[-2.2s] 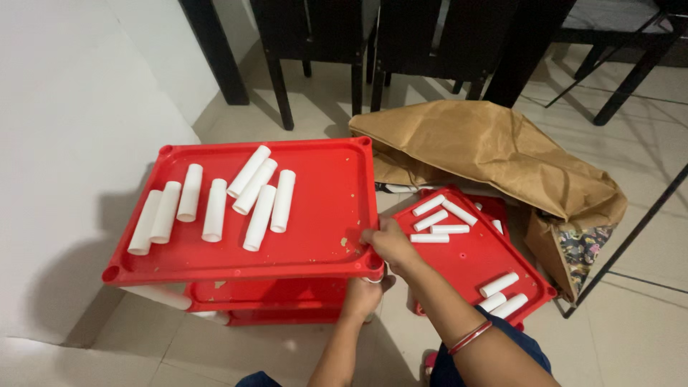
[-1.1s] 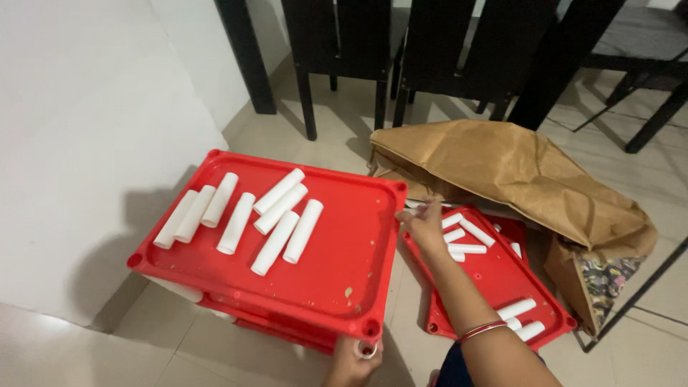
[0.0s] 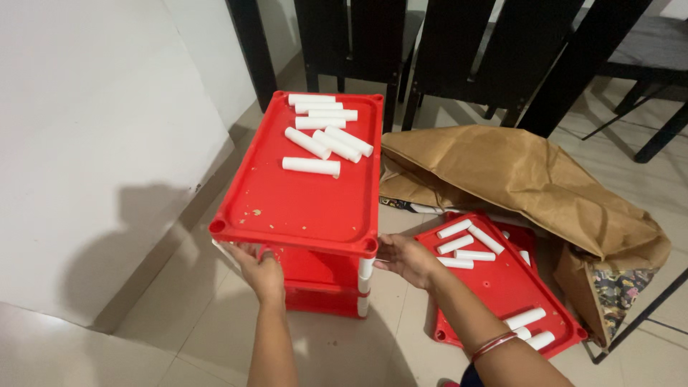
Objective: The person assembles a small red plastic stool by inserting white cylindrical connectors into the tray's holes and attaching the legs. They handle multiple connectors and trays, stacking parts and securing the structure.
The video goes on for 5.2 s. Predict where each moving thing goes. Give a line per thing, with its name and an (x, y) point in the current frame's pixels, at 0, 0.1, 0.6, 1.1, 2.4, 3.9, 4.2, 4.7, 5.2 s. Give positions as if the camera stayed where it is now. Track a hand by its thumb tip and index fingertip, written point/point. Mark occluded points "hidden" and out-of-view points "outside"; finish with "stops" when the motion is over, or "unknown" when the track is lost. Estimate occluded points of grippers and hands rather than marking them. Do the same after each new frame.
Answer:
red plastic tray with loose white tubes: (306, 172) (308, 169) (312, 183) (314, 190) (325, 187) (250, 213) (262, 210) (323, 166) (325, 174)
red tiered rack with white legs: (314, 279) (318, 277) (306, 287) (295, 292) (301, 293) (297, 285) (302, 290) (306, 246) (303, 253)
left hand: (270, 251)/(241, 240) (292, 262)/(288, 250) (371, 260)/(370, 253) (376, 283)/(371, 269) (375, 304)/(374, 283) (226, 266)/(239, 265) (222, 261)/(231, 262) (337, 259)/(331, 233) (361, 263)/(358, 256)
right hand: (386, 233)/(370, 237) (381, 228)/(367, 235) (355, 238)/(365, 235) (359, 245)/(358, 231) (378, 237)/(379, 223) (399, 192)/(388, 199) (377, 224)/(372, 223) (397, 224)/(402, 221) (363, 241)/(365, 241)

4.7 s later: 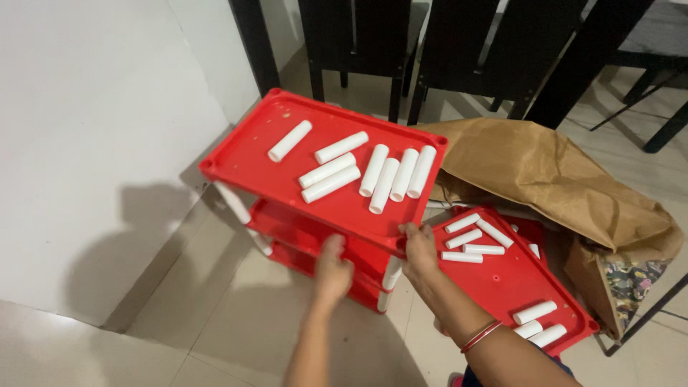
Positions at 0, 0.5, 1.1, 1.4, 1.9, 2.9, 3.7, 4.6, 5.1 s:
red plastic tray with loose white tubes: (328, 167) (331, 175) (333, 174) (335, 175) (333, 172) (310, 178) (315, 185) (361, 170) (354, 174)
red tiered rack with white legs: (312, 247) (308, 255) (304, 252) (305, 253) (303, 245) (329, 291) (306, 298) (315, 273) (316, 276)
left hand: (344, 260)/(337, 234) (367, 264)/(365, 257) (381, 277)/(361, 256) (382, 282)/(386, 269) (374, 281)/(370, 260) (262, 279)/(249, 266) (358, 274)/(357, 258) (397, 273)/(391, 256) (391, 270)/(387, 260)
right hand: (404, 224)/(408, 221) (369, 241)/(371, 242) (374, 241)/(377, 239) (380, 242)/(384, 242) (383, 238)/(381, 241) (387, 223)/(390, 225) (365, 241)/(362, 230) (384, 239)/(398, 212) (382, 242)/(392, 218)

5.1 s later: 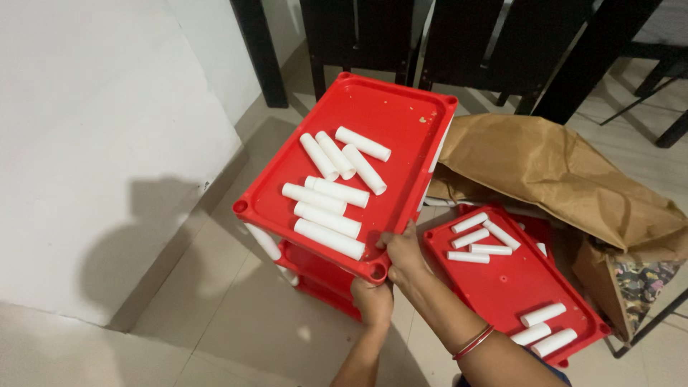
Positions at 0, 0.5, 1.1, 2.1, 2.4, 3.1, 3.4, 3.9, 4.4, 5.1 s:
red plastic tray with loose white tubes: (353, 172) (336, 149) (484, 132) (546, 311) (539, 289) (520, 284) stops
red tiered rack with white legs: (317, 274) (324, 282) (339, 222) (351, 204) (351, 204) (351, 204) (351, 204) (348, 207) (349, 210) (350, 241)
white plastic tube: hidden (375, 283) (331, 255) (345, 252) (345, 252) (345, 252) (342, 254) (338, 258) (355, 240) (338, 240)
left hand: (391, 268)/(388, 258) (392, 295)/(389, 284) (345, 255)/(317, 239) (426, 280)/(441, 262) (418, 281)/(437, 263) (400, 269)/(416, 245) (347, 245)/(345, 216) (349, 265)/(333, 240) (365, 240)/(352, 221) (359, 240)/(354, 235)
right hand: (382, 239)/(393, 215) (402, 224)/(405, 185) (533, 212)/(532, 193) outside/(569, 374) (533, 360)/(546, 350) (513, 302)/(517, 300) (536, 227)/(523, 213) (471, 183)/(457, 171) (379, 268)/(381, 240) (356, 293)/(361, 290)

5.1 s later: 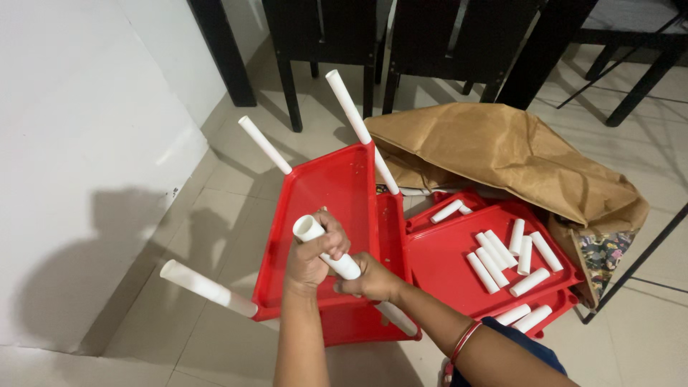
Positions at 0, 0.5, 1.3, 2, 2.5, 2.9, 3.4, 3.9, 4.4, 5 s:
red tiered rack with white legs: (328, 236) (333, 239) (337, 260) (337, 260) (337, 260) (337, 260) (337, 260) (337, 260) (337, 260) (326, 258)
white plastic tube: (315, 236) (315, 229) (301, 235) (318, 220) (333, 216) (438, 236) (492, 280) (477, 293) (482, 286) (482, 286)
white plastic tube: (342, 263) (340, 263) (342, 251) (358, 256) (428, 213) (443, 220) (490, 264) (484, 282) (460, 259) (460, 259)
white plastic tube: (188, 279) (188, 279) (188, 279) (188, 279) (188, 279) hidden hidden hidden hidden (213, 342)
left hand: (336, 235)/(330, 231) (334, 209)/(327, 218) (288, 204)/(296, 218) (329, 202)/(327, 213) (340, 221)/(328, 206) (423, 247)/(419, 224) (384, 256)/(375, 238) (373, 257)/(364, 242) (324, 237)/(317, 217) (219, 347)/(208, 332)
right hand: (337, 288)/(341, 285) (328, 286)/(330, 279) (344, 254)/(354, 248) (354, 284)/(355, 271) (424, 210)/(409, 210) (442, 210)/(422, 217) (485, 263)/(489, 272) (480, 277)/(478, 286) (426, 245)/(435, 236) (387, 342)/(397, 285)

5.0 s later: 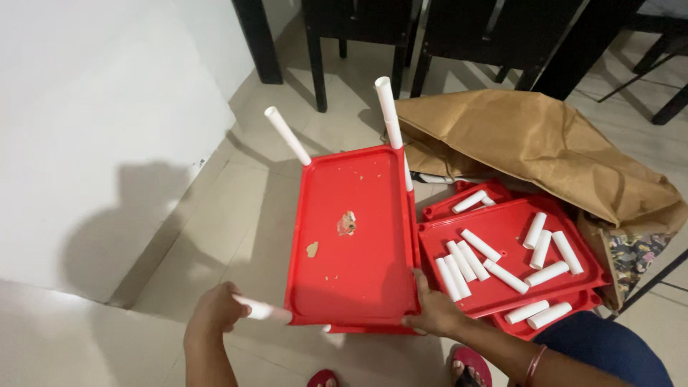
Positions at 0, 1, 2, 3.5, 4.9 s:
red tiered rack with white legs: (353, 236) (365, 228) (374, 233) (377, 214) (377, 214)
white plastic tube: (386, 98) (320, 205) (369, 199) (404, 201) (496, 243)
white plastic tube: (393, 132) (373, 249) (391, 245) (465, 205) (549, 284)
white plastic tube: (245, 305) (247, 215) stops
left hand: (247, 311)/(237, 296) (321, 179)/(305, 182) (415, 176)/(400, 194) (427, 204)/(415, 186) (421, 234)/(422, 214)
right hand: (409, 323)/(423, 270) (450, 205)/(472, 168) (386, 266)/(386, 266) (483, 192)/(453, 193) (547, 226)/(542, 231)

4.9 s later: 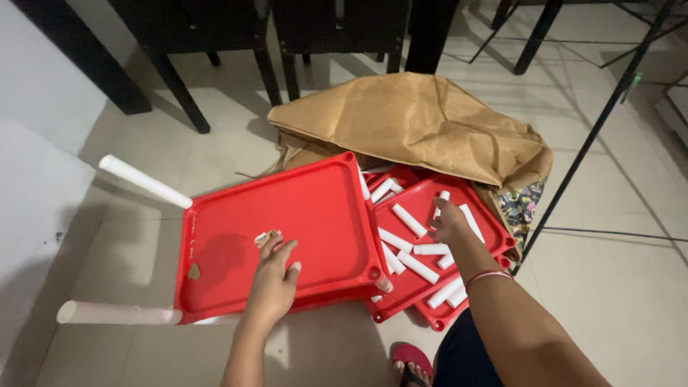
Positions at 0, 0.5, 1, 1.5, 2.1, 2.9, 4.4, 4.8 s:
red tiered rack with white legs: (279, 239) (278, 241) (268, 240) (190, 251) (138, 289) (192, 308) (205, 269) (205, 269)
white plastic tube: (91, 313) (91, 313) (81, 337) outside (181, 320) (197, 292) (238, 245) (372, 199)
left hand: (297, 265)/(294, 241) (143, 285)/(89, 282) (84, 337)/(44, 340) outside (184, 333)/(187, 316) (210, 281)/(211, 260) (235, 254)/(209, 241) (306, 251)/(262, 214)
right hand: (436, 199)/(436, 203) (363, 268)/(369, 250) (354, 247)/(353, 236) (292, 222)/(306, 197) (289, 244)/(296, 218) (257, 310)/(255, 300) (305, 245)/(297, 205) (376, 210)/(376, 211)

